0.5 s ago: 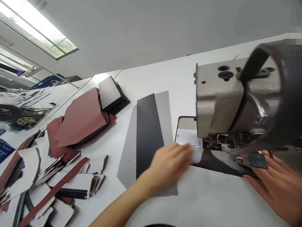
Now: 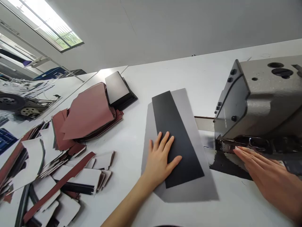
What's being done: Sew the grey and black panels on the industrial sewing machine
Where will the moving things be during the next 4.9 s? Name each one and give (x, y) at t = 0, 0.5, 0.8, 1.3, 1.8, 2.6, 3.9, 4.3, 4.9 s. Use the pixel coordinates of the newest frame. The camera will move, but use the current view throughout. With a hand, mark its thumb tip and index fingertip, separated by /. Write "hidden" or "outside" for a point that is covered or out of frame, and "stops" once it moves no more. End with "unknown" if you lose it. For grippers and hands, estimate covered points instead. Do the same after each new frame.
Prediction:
grey and black panel: (174, 139) (175, 138) (175, 138) (183, 129) (194, 113) stops
left hand: (177, 155)/(173, 138) (190, 186)/(190, 170) (189, 184)/(191, 181) (195, 178)/(206, 173) (209, 153)/(217, 148) (209, 154)/(218, 150) (196, 143)/(200, 135) (192, 153)/(195, 130) (190, 152)/(196, 139)

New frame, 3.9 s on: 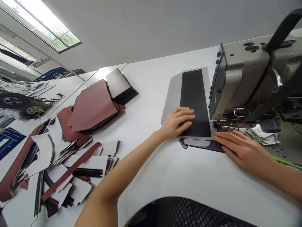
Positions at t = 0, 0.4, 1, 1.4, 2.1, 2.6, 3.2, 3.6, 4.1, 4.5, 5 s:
left hand: (192, 126)/(196, 120) (190, 137)/(192, 117) (188, 136)/(193, 125) (188, 136)/(192, 127) (198, 137)/(203, 130) (198, 136)/(203, 131) (203, 142)/(204, 134) (203, 132)/(200, 133) (203, 129)/(201, 130) (203, 133)/(202, 133) (202, 134)/(213, 135)
right hand: (225, 147)/(213, 140) (219, 141)/(210, 135) (220, 141)/(214, 138) (220, 140)/(214, 139) (220, 140)/(218, 144) (224, 141)/(217, 144) (223, 137)/(222, 145) (220, 138)/(217, 143) (217, 134)/(219, 139) (215, 133)/(220, 137) (230, 138)/(219, 135)

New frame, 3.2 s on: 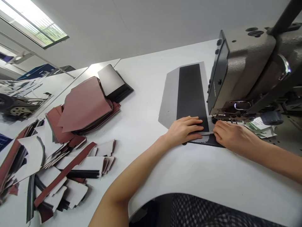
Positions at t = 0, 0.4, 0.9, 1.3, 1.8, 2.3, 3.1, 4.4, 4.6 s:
grey and black panel: (187, 99) (187, 99) (187, 98) (188, 97) (189, 98) (189, 97) (189, 90) (168, 155) (167, 156)
left hand: (202, 138)/(203, 130) (202, 127)/(199, 128) (202, 124)/(199, 125) (202, 128)/(201, 129) (200, 130)/(212, 131) (200, 130)/(212, 130) (204, 121)/(210, 123) (213, 169)/(216, 145) (212, 168)/(216, 145)
right hand: (222, 132)/(221, 140) (218, 133)/(216, 138) (215, 129)/(218, 134) (214, 128)/(219, 132) (229, 133)/(218, 130) (229, 135)/(216, 131) (225, 131)/(216, 126) (232, 158)/(226, 151) (230, 158)/(223, 149)

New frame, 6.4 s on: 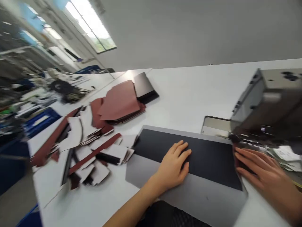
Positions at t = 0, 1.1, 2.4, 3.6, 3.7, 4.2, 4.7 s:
grey and black panel: (185, 165) (186, 147) (189, 134) stops
left hand: (189, 162)/(193, 151) (231, 159)/(232, 150) (229, 149)/(230, 147) (240, 159)/(234, 154) (237, 155)/(233, 154) (232, 151)/(232, 155) (234, 155)/(234, 155)
right hand: (244, 171)/(236, 158) (244, 155)/(234, 150) (247, 158)/(235, 154) (246, 154)/(236, 154) (246, 154)/(236, 155) (243, 154)/(236, 155) (241, 151)/(237, 154)

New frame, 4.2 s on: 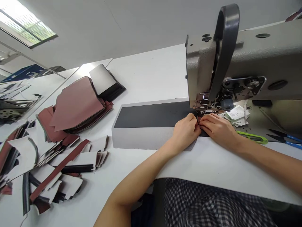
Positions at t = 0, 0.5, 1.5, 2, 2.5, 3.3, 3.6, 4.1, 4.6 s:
grey and black panel: (155, 122) (154, 122) (156, 121) (154, 120) (155, 116) (156, 114) (156, 114) (157, 114) (155, 139)
left hand: (195, 125)/(196, 129) (196, 127)/(196, 128) (192, 132)/(200, 130) (191, 132)/(199, 130) (189, 126)/(197, 126) (190, 122)/(196, 122) (191, 123)/(196, 122) (190, 122)/(196, 121) (194, 127)/(200, 121)
right hand: (202, 125)/(199, 127) (202, 123)/(200, 126) (211, 129)/(199, 127) (209, 132)/(199, 126) (210, 126)/(199, 121) (209, 123)/(200, 117) (208, 123)/(200, 117) (207, 123)/(200, 118) (205, 122)/(201, 119)

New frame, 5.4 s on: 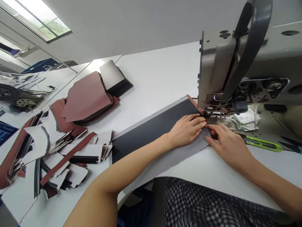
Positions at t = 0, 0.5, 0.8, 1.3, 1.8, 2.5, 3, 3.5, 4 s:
grey and black panel: (159, 140) (159, 138) (160, 135) (159, 131) (159, 128) (163, 114) (164, 144) (176, 157) (178, 155)
left hand: (202, 130)/(206, 124) (201, 130)/(207, 124) (200, 125)/(205, 120) (199, 138)/(209, 136) (197, 132)/(204, 133) (194, 116)/(202, 117) (195, 123)/(201, 119) (199, 134)/(203, 124) (200, 124)/(201, 117)
right hand: (209, 134)/(209, 128) (209, 135)/(207, 132) (209, 133)/(206, 127) (219, 133)/(210, 132) (215, 132)/(203, 131) (214, 128)/(205, 123) (214, 129)/(205, 124) (214, 130)/(205, 124) (213, 132)/(205, 125)

